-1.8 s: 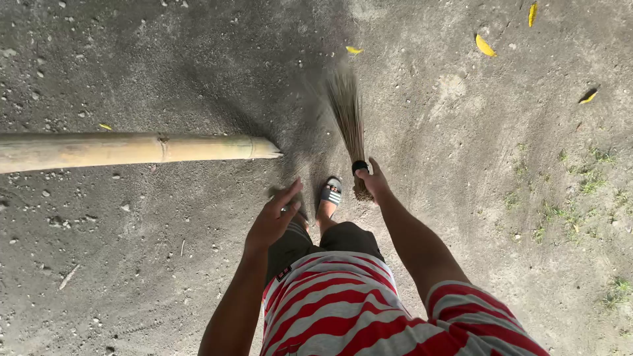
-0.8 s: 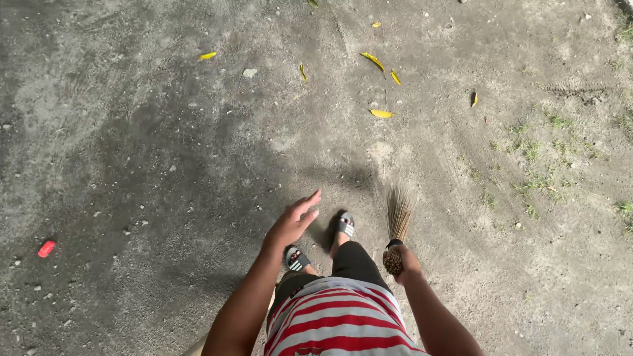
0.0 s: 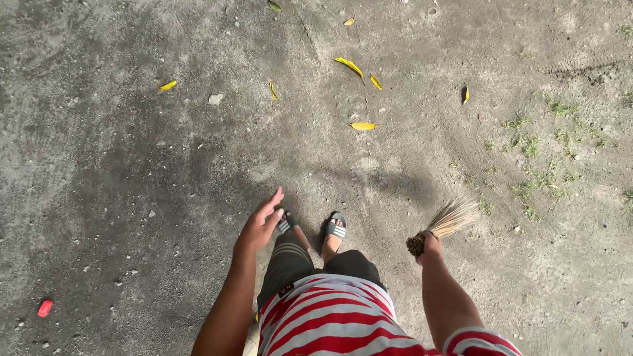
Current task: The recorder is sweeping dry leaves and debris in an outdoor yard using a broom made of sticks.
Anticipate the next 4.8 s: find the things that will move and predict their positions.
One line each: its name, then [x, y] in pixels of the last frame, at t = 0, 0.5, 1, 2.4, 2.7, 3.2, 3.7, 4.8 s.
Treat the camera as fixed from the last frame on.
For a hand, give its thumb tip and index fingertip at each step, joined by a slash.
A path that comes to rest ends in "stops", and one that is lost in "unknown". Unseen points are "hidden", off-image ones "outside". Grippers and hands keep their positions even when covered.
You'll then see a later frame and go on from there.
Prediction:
stick broom: [443, 225] [289, 134] [410, 144] [340, 30] outside [508, 60] outside outside
large long yellow leaf: [349, 65] [349, 65] [349, 65] [315, 52] [185, 29] stops
small yellow-brown leaf: [466, 95] [466, 95] [466, 95] [466, 95] [466, 95] [466, 95] [271, 9] [211, 35]
left hand: [281, 212]/[279, 188] [177, 131]/[157, 114] [318, 121]/[322, 97] outside outside outside outside outside
right hand: [422, 230]/[425, 232] [300, 154]/[299, 150] [381, 158]/[393, 156] [356, 46]/[351, 55] [392, 26]/[386, 26] [495, 65]/[492, 74] outside outside

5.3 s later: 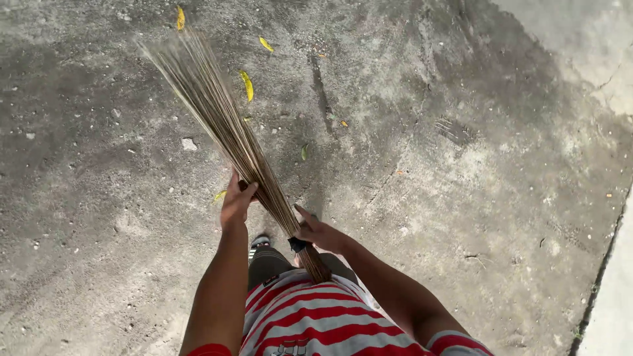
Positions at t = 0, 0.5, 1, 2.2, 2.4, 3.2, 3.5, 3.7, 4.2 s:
stick broom: [242, 156] [201, 166] [145, 197] [294, 67] [345, 139] [323, 54] [369, 137] [347, 85] [399, 101]
small green leaf: [304, 151] [304, 151] [304, 151] [304, 151] [304, 151] [254, 43] outside [228, 8] [228, 8]
left hand: [256, 185]/[232, 171] [232, 194]/[200, 190] [172, 210]/[149, 209] [223, 75]/[214, 54] [247, 54]/[247, 34] [277, 24]/[290, 17] [311, 18]/[325, 11] [329, 11]/[342, 4] [384, 27]/[400, 26]
right hand: [295, 236]/[296, 205] [250, 184]/[253, 185] [219, 210]/[220, 206] [300, 94]/[310, 91] [329, 144]/[329, 150] [301, 95]/[314, 98] [344, 129]/[350, 141] [328, 89]/[325, 96] [368, 111]/[379, 124]

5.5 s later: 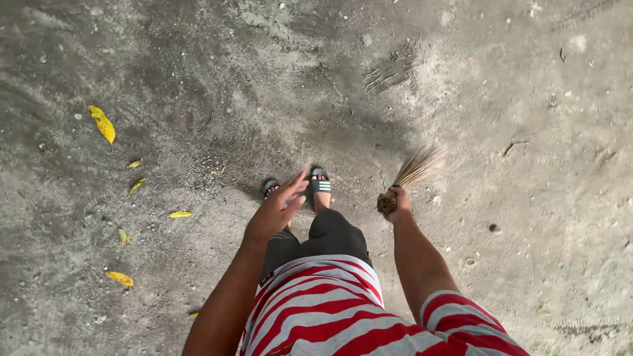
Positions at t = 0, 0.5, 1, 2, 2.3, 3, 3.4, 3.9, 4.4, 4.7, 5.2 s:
stick broom: [408, 176] [197, 178] [212, 280] [189, 256] [50, 171] [120, 332] outside outside outside outside outside
orange-yellow leaf: [120, 278] [120, 278] [120, 278] [120, 278] [120, 278] [120, 278] [120, 278] [120, 278] outside outside outside
large long yellow leaf: [102, 124] [102, 124] [102, 124] [102, 124] [2, 171] [63, 103] stops
small yellow leaf: [179, 215] [179, 215] [179, 215] [179, 215] [112, 164] outside stops
curved yellow leaf: [194, 314] [194, 314] [194, 314] [194, 314] [194, 314] [194, 314] [194, 314] [194, 314] [194, 314] [194, 314] [2, 219]
thin yellow-green leaf: [136, 185] [136, 185] [136, 185] [136, 185] [67, 146] outside stops
left hand: [303, 200]/[304, 170] [254, 211]/[240, 185] [168, 258]/[140, 243] [83, 255]/[40, 258] [68, 285]/[28, 292] outside outside outside outside outside outside
right hand: [388, 185]/[387, 188] [259, 202]/[253, 192] [236, 260]/[247, 259] [183, 226]/[191, 220] [75, 176]/[78, 171] [93, 284]/[97, 279] [16, 252]/[12, 234] outside/[93, 355] [14, 324]/[12, 310] outside/[19, 347] outside

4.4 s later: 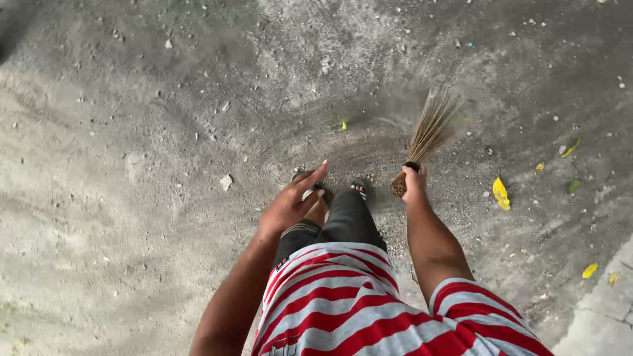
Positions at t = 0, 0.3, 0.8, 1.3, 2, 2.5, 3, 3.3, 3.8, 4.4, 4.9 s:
stick broom: [422, 141] [389, 124] [469, 109] [431, 48] [599, 61] [544, 139] [514, 215] [492, 236] outside [532, 246] outside
orange-yellow leaf: [482, 147] [604, 172] [592, 219] stops
large long yellow leaf: [500, 192] [500, 192] [500, 192] [500, 192] [500, 192] [500, 192] [500, 192] [500, 192] outside outside outside
small yellow-brown leaf: [539, 167] [539, 167] [539, 167] [539, 167] [539, 167] [539, 167] [539, 167] [539, 167] outside [632, 50] [632, 50]
curved yellow leaf: [343, 125] [343, 125] [549, 36] outside stops
left hand: [323, 197]/[327, 163] [362, 169]/[376, 139] [425, 122]/[443, 93] [474, 65]/[508, 37] outside outside outside outside outside outside outside
right hand: [403, 166]/[413, 161] [374, 168]/[383, 155] [450, 135]/[451, 132] [430, 90]/[428, 83] [529, 64]/[542, 81] [522, 132]/[514, 139] [503, 193]/[493, 204] [497, 211]/[488, 214] outside [538, 226]/[527, 223] outside/[618, 191]

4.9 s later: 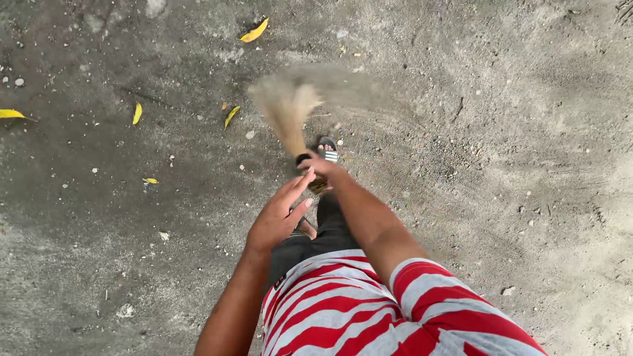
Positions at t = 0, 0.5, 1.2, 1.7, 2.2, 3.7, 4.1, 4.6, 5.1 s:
stick broom: [294, 133] [411, 88] [173, 71] outside outside outside outside outside [53, 44]
orange-yellow leaf: [254, 32] [254, 32] [254, 32] [254, 32] outside [61, 45] stops
small yellow leaf: outside outside outside outside [112, 21] [46, 80] stops
left hand: [309, 201]/[312, 171] [317, 153]/[321, 119] [182, 80]/[180, 42] outside outside outside outside outside outside/[15, 24]
right hand: [299, 166]/[297, 153] [397, 139]/[418, 127] [220, 109]/[214, 93] outside [209, 1]/outside outside outside outside outside

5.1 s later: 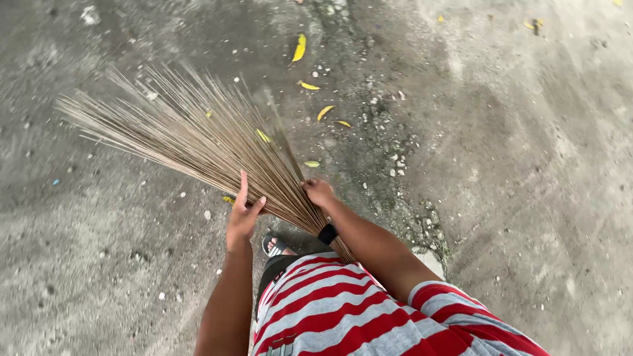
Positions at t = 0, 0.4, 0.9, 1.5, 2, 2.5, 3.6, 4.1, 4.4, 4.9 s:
stick broom: [242, 173] [178, 232] [222, 215] [285, 81] [188, 111] [198, 54] outside [61, 15] outside outside
small yellow-brown leaf: [209, 114] [209, 114] [209, 114] [209, 114] [209, 114] outside outside stops
curved yellow leaf: [263, 135] [263, 135] [263, 135] [384, 18] [423, 24] stops
thin yellow-green leaf: [228, 200] [228, 200] [228, 200] [369, 2] [399, 1] stops
left hand: [264, 200]/[243, 172] [197, 234]/[166, 220] [203, 227]/[182, 215] [220, 151]/[206, 133] [161, 105]/[146, 83] [120, 76]/[105, 54] outside outside outside outside
right hand: [302, 183]/[305, 184] [267, 243]/[261, 240] [239, 225]/[251, 233] [286, 104]/[289, 109] [205, 116]/[207, 127] [203, 78]/[206, 90] outside/[158, 7] [83, 14]/[88, 27] outside outside

